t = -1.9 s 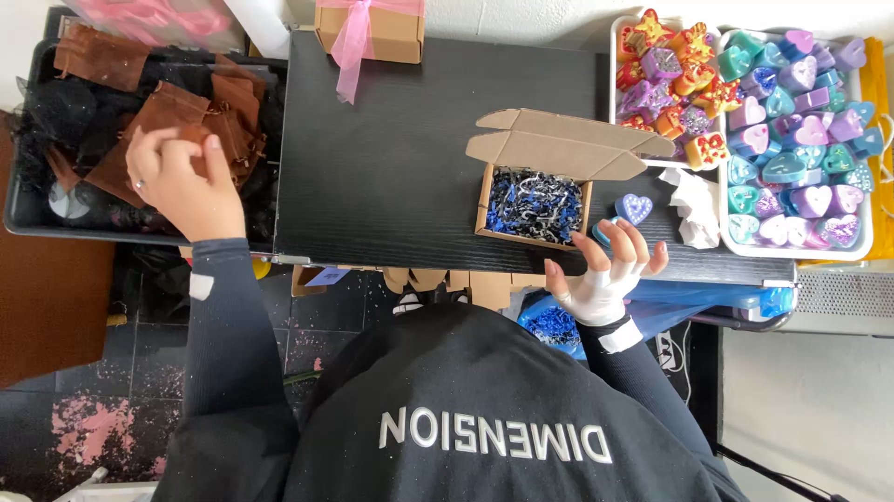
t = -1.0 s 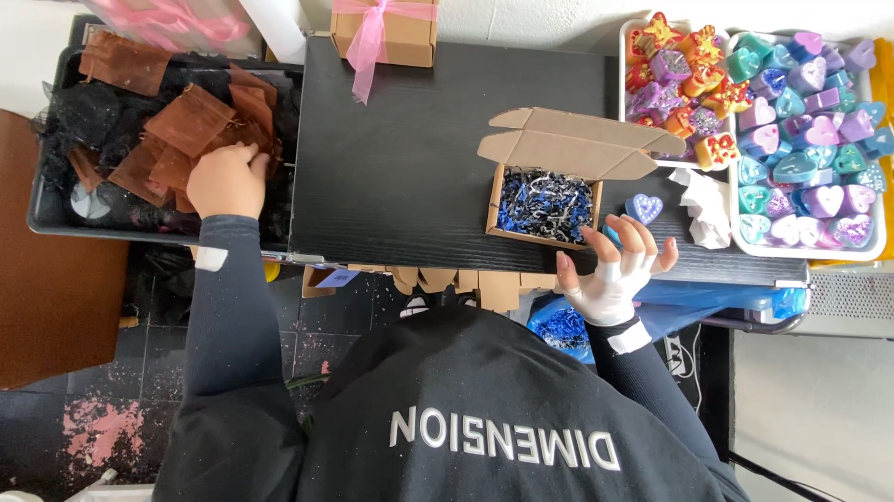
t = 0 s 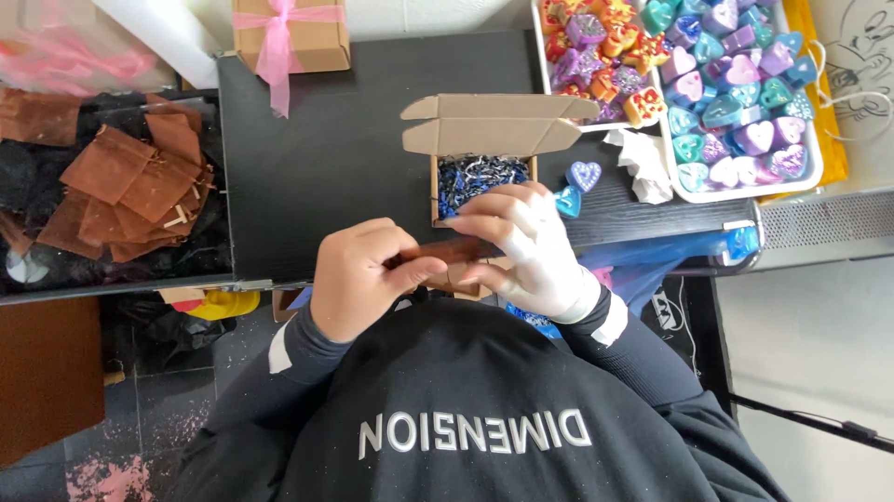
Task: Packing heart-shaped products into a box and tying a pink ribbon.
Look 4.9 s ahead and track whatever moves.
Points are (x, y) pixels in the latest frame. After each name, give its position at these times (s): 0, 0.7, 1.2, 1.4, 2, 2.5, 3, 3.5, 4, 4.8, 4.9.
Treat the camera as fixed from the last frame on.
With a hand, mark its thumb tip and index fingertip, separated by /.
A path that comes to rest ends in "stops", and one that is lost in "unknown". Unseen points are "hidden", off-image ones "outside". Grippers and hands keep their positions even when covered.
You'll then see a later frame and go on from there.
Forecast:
blue heart-shaped product: (567, 201) (567, 201) (567, 201) (567, 201) (567, 201) (567, 201) (567, 201) (560, 198) (580, 224) (527, 230) (523, 231)
brown organza drawstring pouch: (447, 261) (496, 298) (475, 292) (480, 297) (478, 314) (495, 280) (510, 260) (499, 236) (505, 235) (499, 231) (498, 232)
brown organza drawstring pouch: hidden (439, 298) (431, 306) (428, 310) (416, 323) (448, 339) hidden hidden hidden hidden hidden
left hand: (444, 263)/(411, 259) (473, 279)/(464, 262) (467, 258)/(465, 249) (468, 258)/(466, 251) (459, 259)/(521, 260) (515, 342)/(529, 254) (511, 281)/(517, 241) (501, 256)/(494, 217) (512, 256)/(501, 213) (501, 246)/(493, 208) (502, 249)/(494, 211)
right hand: (452, 276)/(456, 224) (492, 269)/(485, 267) (511, 291)/(532, 287) (510, 288)/(525, 293) (506, 315)/(512, 312) (503, 284)/(512, 274) (537, 273)/(545, 235) (571, 206)/(550, 180) (563, 250)/(581, 206) (523, 252)/(529, 211) (517, 253)/(525, 213)

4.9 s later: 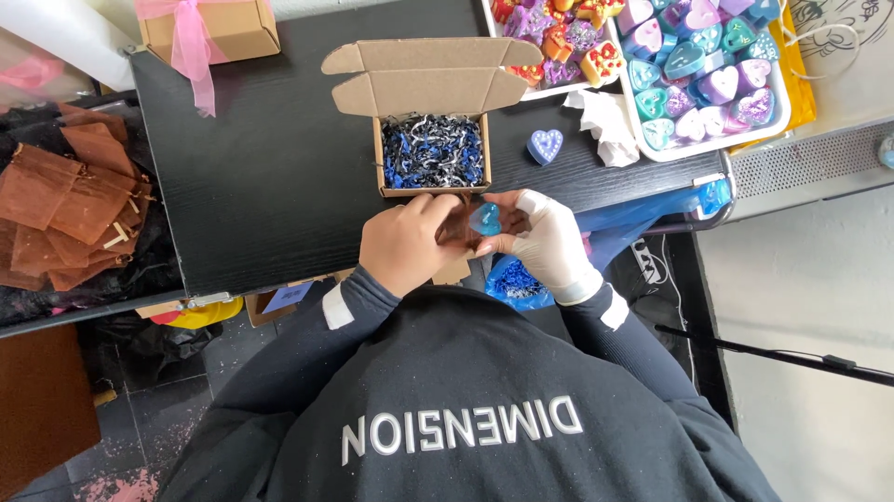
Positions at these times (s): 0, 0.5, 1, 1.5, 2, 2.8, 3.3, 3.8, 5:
blue heart-shaped product: (486, 219) (466, 221) (455, 214) (452, 202) (448, 221) (440, 230) (467, 224) (474, 227) (328, 198)
purple heart-shaped product: (545, 145) (545, 145) (545, 145) (545, 145) (545, 145) (545, 145) (545, 145) (545, 145) (500, 217)
brown organza drawstring pouch: (460, 223) (455, 224) (453, 216) (449, 212) (452, 217) (448, 216) (468, 217) (475, 220) (325, 191)
brown organza drawstring pouch: hidden hidden hidden hidden hidden (422, 260) (421, 257) (416, 263) (407, 273)
left hand: (466, 240)/(452, 202) (465, 239)/(453, 203) (469, 234)/(443, 194) (470, 225)/(443, 189) (446, 202)/(436, 193) (429, 189)/(428, 188) (415, 188)/(412, 193) (419, 189)/(416, 195) (418, 286)/(369, 174)
right hand: (481, 243)/(486, 200) (467, 243)/(469, 195) (443, 262)/(469, 205) (458, 211)/(467, 206) (464, 190)/(471, 186) (475, 212)/(480, 186) (519, 196)/(535, 206) (481, 222)/(499, 189) (491, 219)/(482, 196)

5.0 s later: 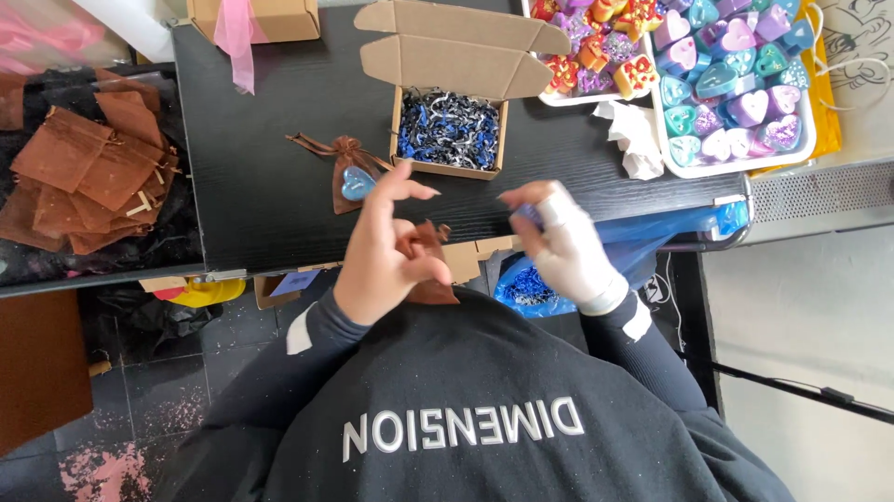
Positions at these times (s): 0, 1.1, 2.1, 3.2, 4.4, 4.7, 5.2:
purple heart-shaped product: (527, 218) hidden (511, 219) (521, 217) (470, 216) (459, 219) (461, 214)
brown organza drawstring pouch: (430, 265) (452, 281) (457, 266) (478, 226) (472, 221) (463, 217) (462, 209)
left hand: (441, 279)/(401, 164) (471, 276)/(450, 201) (484, 304)/(478, 192) (489, 250)/(495, 172) (480, 232)/(487, 165) (474, 224)/(485, 159) (460, 184)/(462, 174)
right hand: (515, 219)/(509, 195) (475, 280)/(472, 245) (483, 268)/(487, 254) (493, 256)/(508, 199) (460, 241)/(487, 205) (472, 215)/(486, 202) (475, 200)/(476, 195)

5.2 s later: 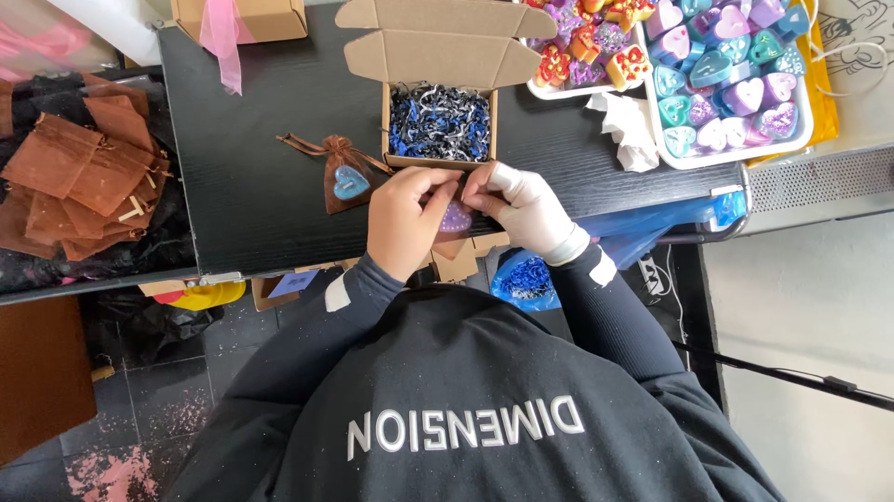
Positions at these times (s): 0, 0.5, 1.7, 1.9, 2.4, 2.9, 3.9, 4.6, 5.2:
open cardboard box with shredded filler: (440, 96) (440, 96) (440, 96) (440, 96) (440, 96) (464, 149) (459, 165) stops
purple heart-shaped product: (454, 216) (453, 213) (479, 216) (460, 223) (412, 240) (367, 255) (447, 257) (458, 244) (517, 187)
brown organza drawstring pouch: (455, 211) (456, 207) (478, 205) (464, 199) (378, 223) (368, 241) (450, 249) (457, 235) (510, 182)
left hand: (453, 186)/(455, 176) (443, 176)/(442, 166) (492, 233)/(482, 209) (478, 228)/(480, 212) (399, 242)/(397, 225) (387, 244)/(380, 229) (457, 270)/(424, 229) (455, 252)/(442, 221) (487, 245)/(448, 211)
right hand: (469, 201)/(470, 196) (488, 207)/(501, 178) (516, 209)/(521, 203) (527, 216)/(533, 199) (480, 195)/(479, 159) (511, 206)/(515, 195) (465, 232)/(482, 207) (475, 254)/(483, 213) (507, 206)/(514, 157)

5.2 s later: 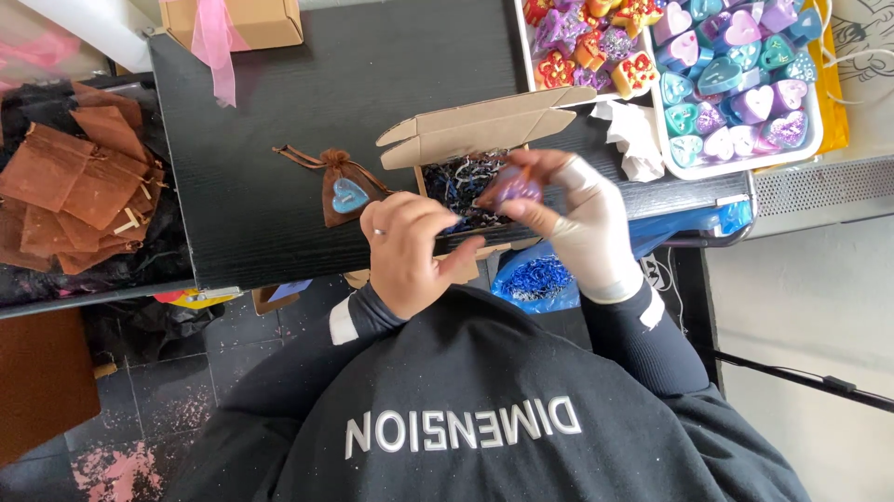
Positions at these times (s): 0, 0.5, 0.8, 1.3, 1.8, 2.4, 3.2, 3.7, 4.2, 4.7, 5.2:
blue heart-shaped product: (349, 197) (349, 197) (349, 197) (349, 197) (349, 197) (346, 187) (410, 264) (430, 241) (450, 215) (444, 191) (447, 193)
purple heart-shaped product: (518, 192) (492, 195) (488, 199) (482, 196) (485, 195) stops
brown organza drawstring pouch: (348, 190) (348, 190) (348, 190) (348, 190) (348, 190) (344, 180) (420, 258) (440, 236) (453, 208) (446, 188) (448, 190)
brown organza drawstring pouch: (511, 188) (486, 191) (484, 195) (478, 192) (482, 192) (486, 180) stops
left hand: (488, 248)/(448, 214) (454, 251)/(444, 228) (473, 229)/(468, 206) (466, 224)/(457, 189) (468, 227)/(455, 186) (377, 194)/(302, 142) (429, 266)/(385, 233) (451, 257)/(426, 214) (464, 230)/(441, 207) (455, 214)/(442, 175) (447, 214)/(455, 164)
right hand: (508, 209)/(515, 159) (481, 216)/(495, 170) (477, 222)/(494, 179) (477, 216)/(487, 166) (482, 213)/(490, 175) (519, 205)/(523, 188) (451, 274)/(452, 198) (474, 235)/(481, 199) (478, 197)/(484, 182) (473, 192)/(474, 174) (469, 200)/(473, 179)

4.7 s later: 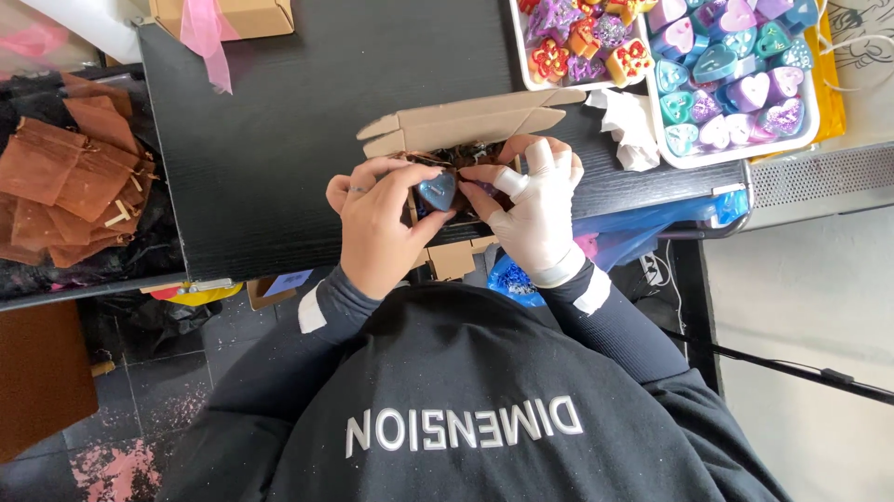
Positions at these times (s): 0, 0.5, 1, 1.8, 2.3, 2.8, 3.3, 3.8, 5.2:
left hand: (449, 212)/(436, 173) (442, 212)/(449, 162) (451, 206)/(466, 154) (431, 209)/(404, 157) (452, 212)/(417, 162) (395, 192)/(389, 163) (431, 219)/(410, 171) (436, 201)/(413, 169) (367, 210)/(381, 185)
right hand: (467, 190)/(468, 172) (464, 198)/(467, 177) (466, 195)/(466, 179) (443, 252)/(434, 231) (448, 231)/(450, 221) (435, 241)/(445, 227) (439, 236)/(447, 224) (422, 245)/(425, 204) (528, 206)/(561, 154)

